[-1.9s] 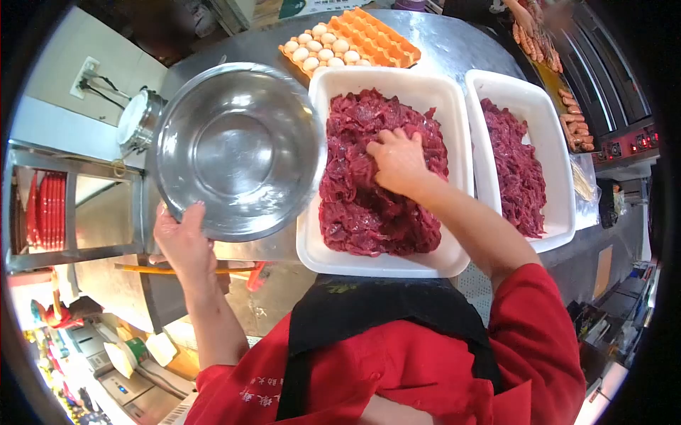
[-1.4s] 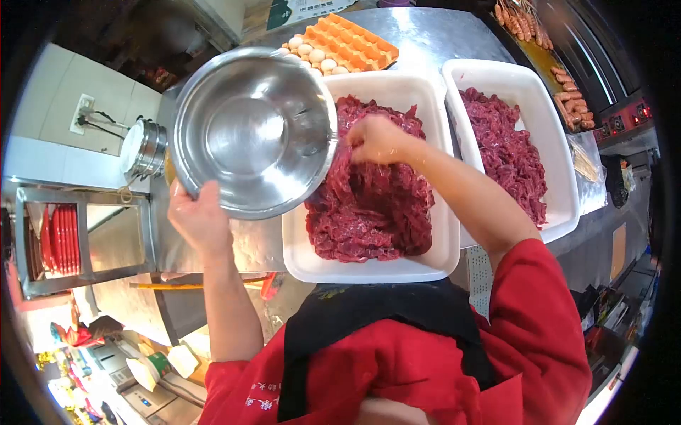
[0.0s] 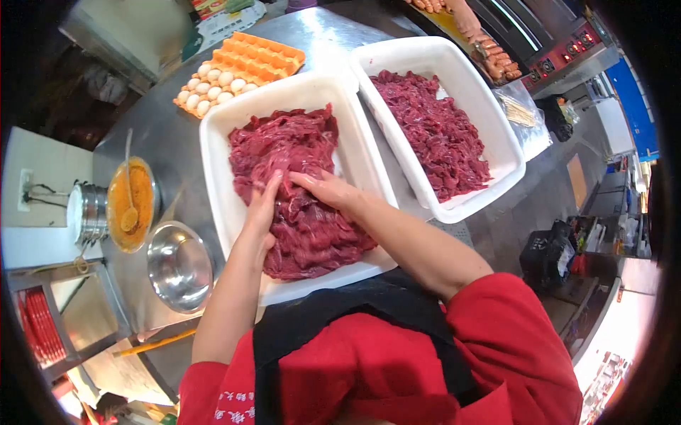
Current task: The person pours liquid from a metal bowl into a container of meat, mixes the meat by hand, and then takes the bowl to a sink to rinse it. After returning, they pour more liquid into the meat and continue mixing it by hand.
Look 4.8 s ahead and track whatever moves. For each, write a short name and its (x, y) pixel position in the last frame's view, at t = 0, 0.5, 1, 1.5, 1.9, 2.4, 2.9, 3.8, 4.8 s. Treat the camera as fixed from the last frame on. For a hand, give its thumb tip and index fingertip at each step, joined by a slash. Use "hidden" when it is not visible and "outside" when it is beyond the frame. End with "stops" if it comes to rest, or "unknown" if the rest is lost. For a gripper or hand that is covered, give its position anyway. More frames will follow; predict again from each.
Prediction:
pile of sliced raw red meat: (298, 193) (288, 189) (292, 197) (276, 190) (295, 190) (263, 182) (292, 194) stops
left hand: (280, 172)/(272, 179) (251, 188)/(239, 149) (272, 186)/(291, 188) (292, 224)/(272, 187) (285, 202)/(291, 201) (268, 200)/(245, 162) (276, 197)/(285, 197) (265, 153)/(278, 157) (267, 163)/(262, 170)
right hand: (289, 178)/(311, 173) (298, 164)/(289, 134) (282, 191)/(282, 197) (310, 195)/(284, 151) (308, 184)/(306, 196) (288, 151)/(272, 135) (289, 191)/(296, 190) (278, 150)/(297, 147) (288, 184)/(305, 151)

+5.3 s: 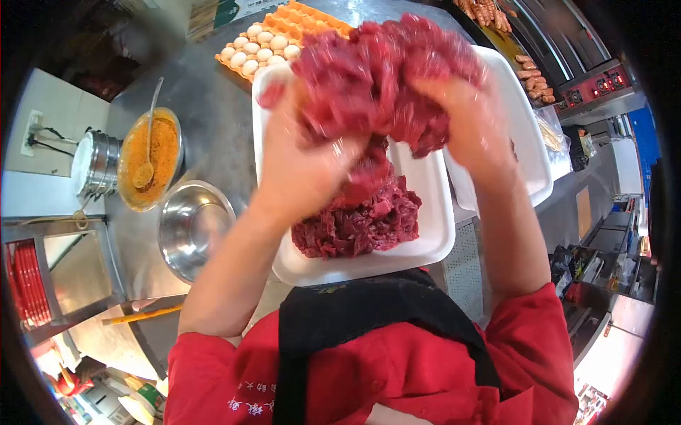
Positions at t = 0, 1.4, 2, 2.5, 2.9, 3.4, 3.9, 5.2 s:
pile of sliced raw red meat: (367, 122) (350, 171) (357, 156) (349, 175) (353, 169) (352, 165) (351, 169) (359, 125)
left hand: (367, 130)/(349, 81) (314, 183)/(321, 167) (337, 107)/(346, 110) (342, 208)/(308, 156) (331, 118)/(339, 122) (370, 211)/(357, 155) (331, 124)/(339, 126) (352, 112)/(339, 68)
right hand: (407, 78)/(398, 51) (379, 191)/(351, 136) (357, 114)/(341, 97) (375, 188)/(382, 126) (348, 134)/(333, 115) (379, 151)/(351, 116) (357, 134)/(342, 132) (384, 85)/(372, 61)

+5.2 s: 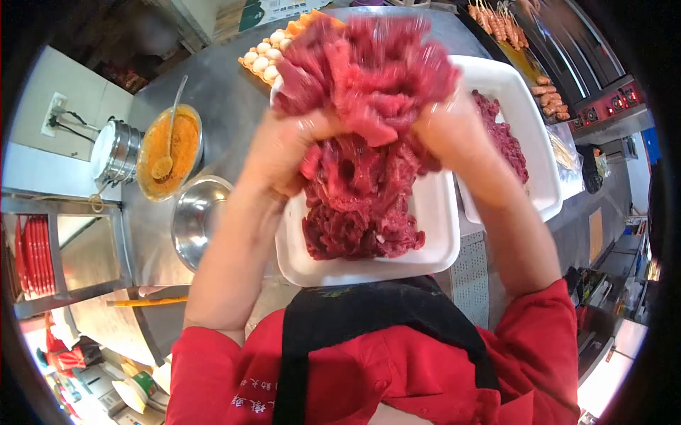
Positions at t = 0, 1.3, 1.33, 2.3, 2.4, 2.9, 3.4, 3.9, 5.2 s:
pile of sliced raw red meat: (363, 130) (354, 163) (351, 170) (355, 154) (351, 167) (352, 170) (352, 170) (354, 171) (377, 126)
left hand: (356, 117)/(347, 76) (361, 218)/(348, 170) (357, 231)/(338, 182) (363, 221)/(365, 167) (339, 231)/(340, 192) (349, 142)/(355, 138) (350, 252)/(349, 195) (357, 144)/(360, 131) (377, 171)/(369, 111)
right hand: (387, 93)/(376, 71) (384, 174)/(377, 139) (387, 196)/(383, 155) (372, 163)/(365, 139) (391, 222)/(381, 184) (359, 161)/(353, 133) (397, 210)/(392, 170) (362, 163)/(354, 136) (429, 89)/(422, 62)

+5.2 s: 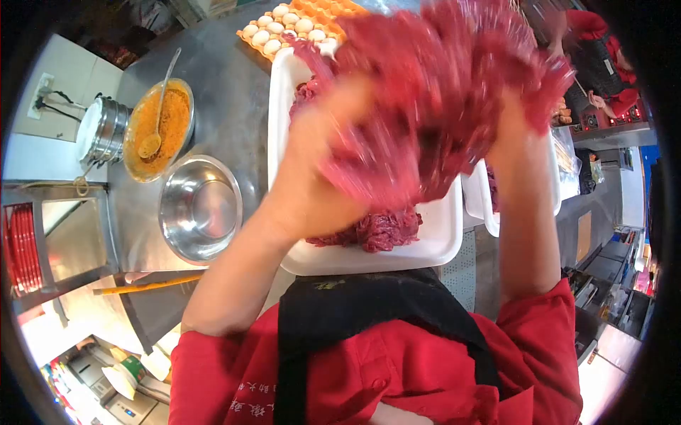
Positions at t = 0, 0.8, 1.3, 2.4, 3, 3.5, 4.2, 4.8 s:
pile of sliced raw red meat: (408, 115) (373, 135) (359, 158) (374, 158) (362, 172) (395, 119) (360, 175) (369, 154)
left hand: (404, 166)/(405, 98) (364, 111)/(367, 94) (337, 116)/(335, 87) (355, 186)/(366, 156) (354, 104)/(349, 114) (372, 69)/(377, 45) (326, 129)/(335, 100) (363, 101)/(373, 98)
right hand: (465, 82)/(459, 52) (383, 84)/(376, 57) (386, 151)/(359, 127) (397, 158)/(389, 123) (371, 130)/(370, 104) (417, 60)/(398, 33) (368, 131)/(355, 100) (381, 109)/(364, 98)

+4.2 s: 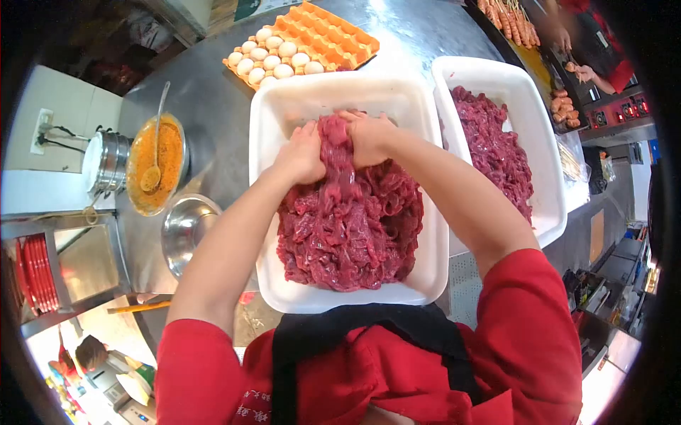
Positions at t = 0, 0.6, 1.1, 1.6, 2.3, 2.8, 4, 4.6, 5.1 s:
pile of sliced raw red meat: (349, 207) (336, 209) (346, 212) (346, 199) (341, 220) (346, 205) (334, 203) (330, 213) (342, 209)
left hand: (313, 161)/(321, 129) (324, 156)/(338, 148) (322, 287)/(327, 232) (337, 150)/(324, 131) (325, 215)/(333, 189) (342, 183)/(313, 168) (343, 278)/(318, 221) (290, 171)/(309, 143) (326, 273)/(312, 232)
right hand: (354, 163)/(340, 129) (345, 161)/(330, 148) (394, 265)/(376, 225) (352, 168)/(352, 143) (411, 171)/(393, 132) (343, 205)/(378, 143) (378, 259)/(380, 200) (371, 127)/(360, 107) (387, 259)/(394, 222)

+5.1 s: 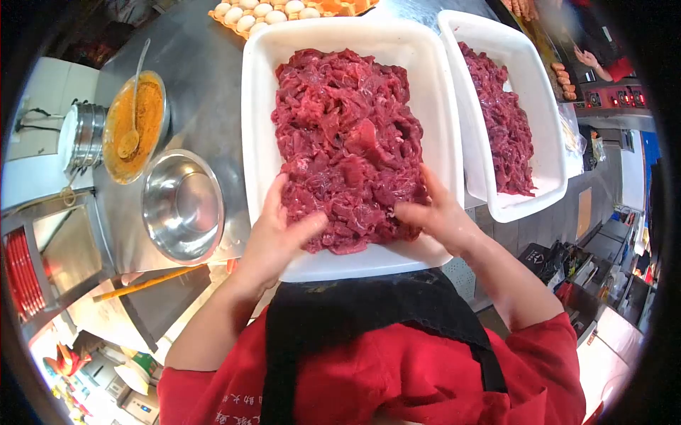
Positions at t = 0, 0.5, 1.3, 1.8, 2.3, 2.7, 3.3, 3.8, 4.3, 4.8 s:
pile of sliced raw red meat: (349, 151) (357, 143) (345, 140) (350, 129) (345, 139) (380, 81) (348, 144) (357, 87) (343, 137) (354, 162)
left hand: (334, 224)/(315, 178) (363, 83)/(364, 65) (328, 156)/(348, 160) (331, 200)/(330, 155) (331, 117)/(339, 128) (360, 108)/(363, 68) (316, 88)/(299, 100) (340, 41)/(330, 3) (301, 101)/(309, 85) (350, 103)/(319, 110)
right hand: (400, 207)/(403, 169) (400, 85)/(377, 73) (355, 160)/(344, 161) (387, 147)/(397, 88) (343, 122)/(341, 121) (420, 41)/(408, 10) (346, 99)/(360, 84) (425, 28)/outside (384, 147)/(359, 140) (351, 123)/(357, 107)

